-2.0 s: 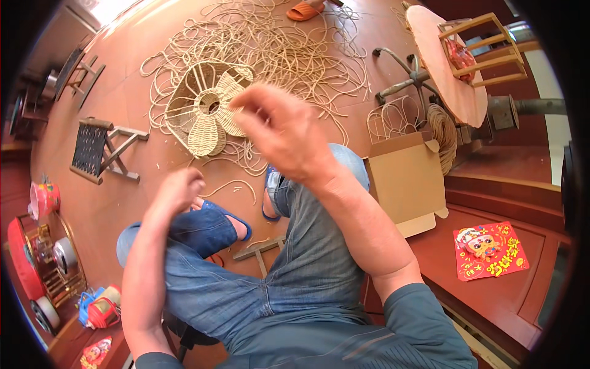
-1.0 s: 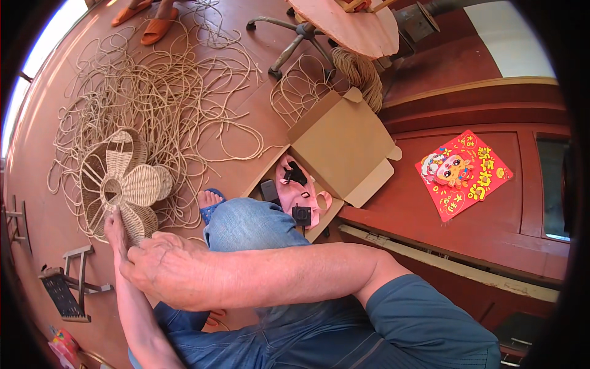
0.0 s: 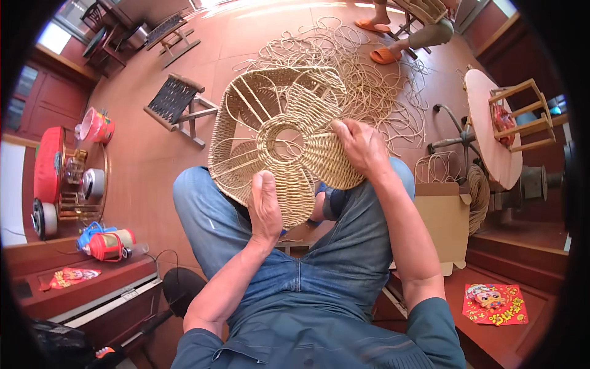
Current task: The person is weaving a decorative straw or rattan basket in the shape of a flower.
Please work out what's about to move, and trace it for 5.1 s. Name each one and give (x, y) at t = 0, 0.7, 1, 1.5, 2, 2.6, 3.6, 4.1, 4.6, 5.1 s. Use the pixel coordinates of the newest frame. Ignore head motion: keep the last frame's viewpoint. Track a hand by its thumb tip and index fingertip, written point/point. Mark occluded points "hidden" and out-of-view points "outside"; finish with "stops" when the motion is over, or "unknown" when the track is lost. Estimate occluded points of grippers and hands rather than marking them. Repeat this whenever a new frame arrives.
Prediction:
flower-shaped woven basket: (284, 144) (278, 169) (267, 175) (265, 181) (272, 180) (254, 206) (305, 151) (264, 140) (260, 167) (300, 181)
straw weaving cord: hidden hidden hidden hidden hidden (226, 142) (278, 22) (333, 42) (326, 169) (333, 194)
left hand: (266, 174)/(275, 178) (210, 173)/(198, 156) (213, 180)/(207, 167) (217, 165)/(206, 142) (221, 142)/(214, 142) (195, 158)/(192, 161) (241, 206)/(232, 189) (151, 129)/(156, 106) (234, 57)/(255, 51) (277, 89)/(292, 78)
right hand: (334, 123)/(339, 129) (321, 160)/(342, 162) (330, 153)/(355, 156) (323, 162)/(347, 163) (334, 148)/(347, 144) (255, 138)/(261, 123) (342, 36)/(324, 49) (377, 97)/(368, 102) (325, 219)/(325, 215) (335, 230)/(339, 230)

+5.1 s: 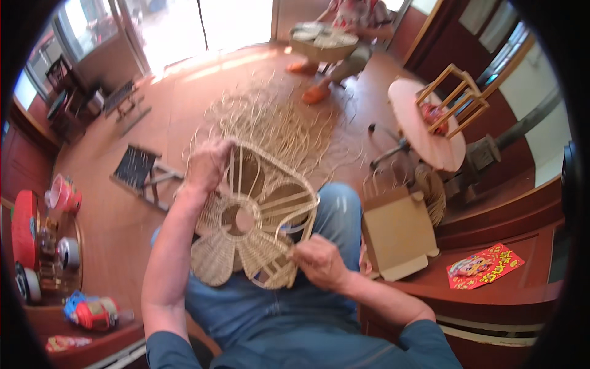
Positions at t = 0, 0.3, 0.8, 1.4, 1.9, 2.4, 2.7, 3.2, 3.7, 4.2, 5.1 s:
flower-shaped woven basket: (251, 214) (245, 212) (244, 221) (244, 223) (246, 218) (245, 223) (248, 226) (245, 224) (243, 222) (244, 222) (247, 216)
straw weaving cord: (284, 224) (290, 211) (285, 259) (277, 269) (258, 261) (250, 266) (236, 232) (235, 232) (262, 218) (272, 238) (282, 238)
left hand: (223, 149)/(233, 137) (243, 219)/(250, 214) (266, 257)/(274, 269) (258, 281)/(264, 283) (221, 250)/(233, 260) (211, 249)/(224, 257) (213, 263)/(226, 269) (219, 259)/(227, 265) (256, 237)/(257, 241) (250, 264)/(249, 245) (254, 275)/(254, 239)
right hand: (294, 253)/(297, 252) (292, 250)/(298, 249) (303, 250)/(295, 243) (298, 253)/(294, 243) (288, 261)/(287, 256) (281, 271)/(280, 264) (287, 273)/(287, 263) (275, 275)/(270, 267) (268, 285)/(265, 266) (269, 288)/(266, 270) (265, 289)/(255, 273)

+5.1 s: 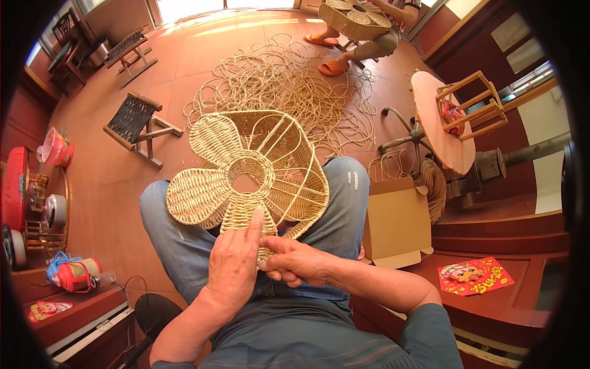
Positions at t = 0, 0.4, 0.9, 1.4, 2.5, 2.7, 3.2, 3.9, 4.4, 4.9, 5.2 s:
flower-shaped woven basket: (251, 181) (250, 181) (246, 185) (242, 185) (240, 187) (244, 185) (250, 181) (242, 187) stops
straw weaving cord: (288, 210) (287, 213) (284, 224) (205, 231) (210, 245) (192, 249) (149, 260) (207, 256) (157, 252) (190, 243) (190, 244)
left hand: (250, 248)/(256, 208) (250, 248)/(249, 211) (255, 249)/(254, 225) (192, 214)/(190, 203) (194, 250)/(197, 244) (142, 246)/(155, 243) (75, 253)/(79, 260) (170, 262)/(167, 249) (83, 242)/(90, 244) (212, 250)/(214, 235) (227, 241)/(229, 222)
right hand: (261, 265)/(250, 246) (264, 267)/(257, 245) (272, 265)/(267, 238) (248, 262)/(239, 244) (239, 261)/(231, 250) (228, 259)/(230, 255) (223, 255)/(231, 255) (232, 250)/(237, 248) (234, 246)/(242, 246) (237, 251)/(240, 247) (237, 259)/(240, 250)

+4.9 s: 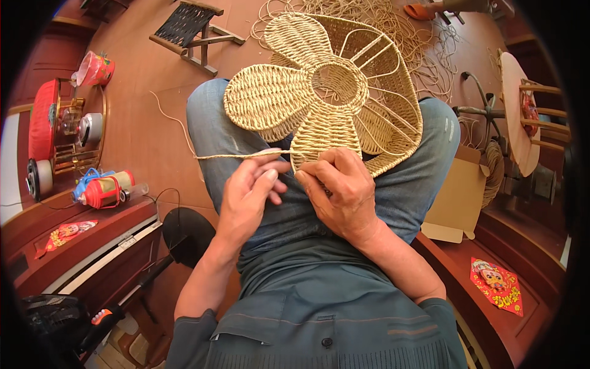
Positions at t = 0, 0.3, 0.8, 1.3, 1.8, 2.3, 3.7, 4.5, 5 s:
straw weaving cord: (244, 156) (244, 157) (220, 166) (185, 161) (240, 153) (246, 142) (241, 152) stops
left hand: (272, 168)/(276, 150) (294, 159)/(296, 138) (149, 165)/(163, 155) (75, 187)/(77, 184) (198, 164)/(196, 155) (289, 182)/(302, 159) (325, 199)/(324, 175) (321, 197)/(322, 175) (315, 197)/(313, 169)
right hand: (305, 174)/(310, 170) (302, 184)/(308, 173) (289, 180)/(291, 171) (303, 159)/(314, 159) (321, 154)/(332, 156) (333, 149)/(346, 151) (334, 164)/(331, 138) (330, 165)/(333, 147) (333, 162)/(336, 145)

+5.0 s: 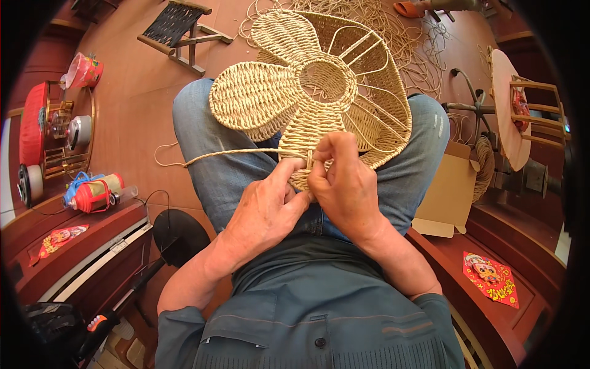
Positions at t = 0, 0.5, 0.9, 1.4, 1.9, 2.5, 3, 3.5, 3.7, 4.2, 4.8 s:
straw weaving cord: (232, 151) (348, 155) (418, 122) (405, 149) (398, 142) (390, 137) (380, 136) (363, 174) (417, 154) (442, 170) (451, 189)
left hand: (304, 195)/(301, 167) (312, 179)/(315, 165) (333, 166)/(326, 163) (335, 182)/(333, 172) (337, 185)/(334, 176) (335, 187)/(331, 179) (339, 193)/(332, 172) (345, 190)/(345, 170) (360, 178)/(355, 172) (364, 179)/(357, 175) (364, 174)/(357, 172)
right hand: (322, 159)/(325, 142) (374, 162)/(377, 152) (474, 145)/(480, 142) (359, 165)/(361, 143) (349, 169)/(347, 135) (349, 169)/(352, 127) (352, 170)/(370, 133) (369, 182)/(375, 157) (468, 153)/(473, 140) (527, 181)/(526, 184) (534, 211)/(532, 207)

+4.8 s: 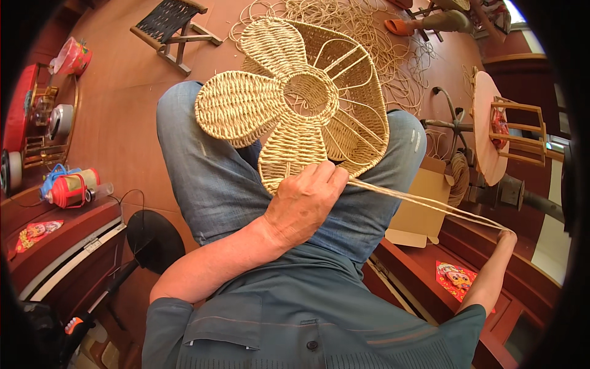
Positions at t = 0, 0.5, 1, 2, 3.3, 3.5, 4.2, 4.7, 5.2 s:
straw weaving cord: (424, 201) (374, 168) (381, 159) (377, 173) (410, 181) (426, 193) (406, 186) (374, 172) (368, 177)
left hand: (339, 186)/(333, 184) (318, 174)/(307, 174) (318, 186)/(317, 177) (313, 191)/(312, 181) (343, 188)/(337, 182) (345, 187)/(338, 181) (318, 171)/(311, 168) (303, 167)/(296, 164) (307, 164)/(306, 159)
right hand: (509, 224)/(507, 219) (470, 167)/(469, 167) (342, 180)/(341, 148) (330, 179)/(348, 139) (468, 186)/(471, 190) (500, 209)/(501, 211) (511, 178)/(512, 171) (322, 190)/(319, 171) (309, 193)/(309, 174)

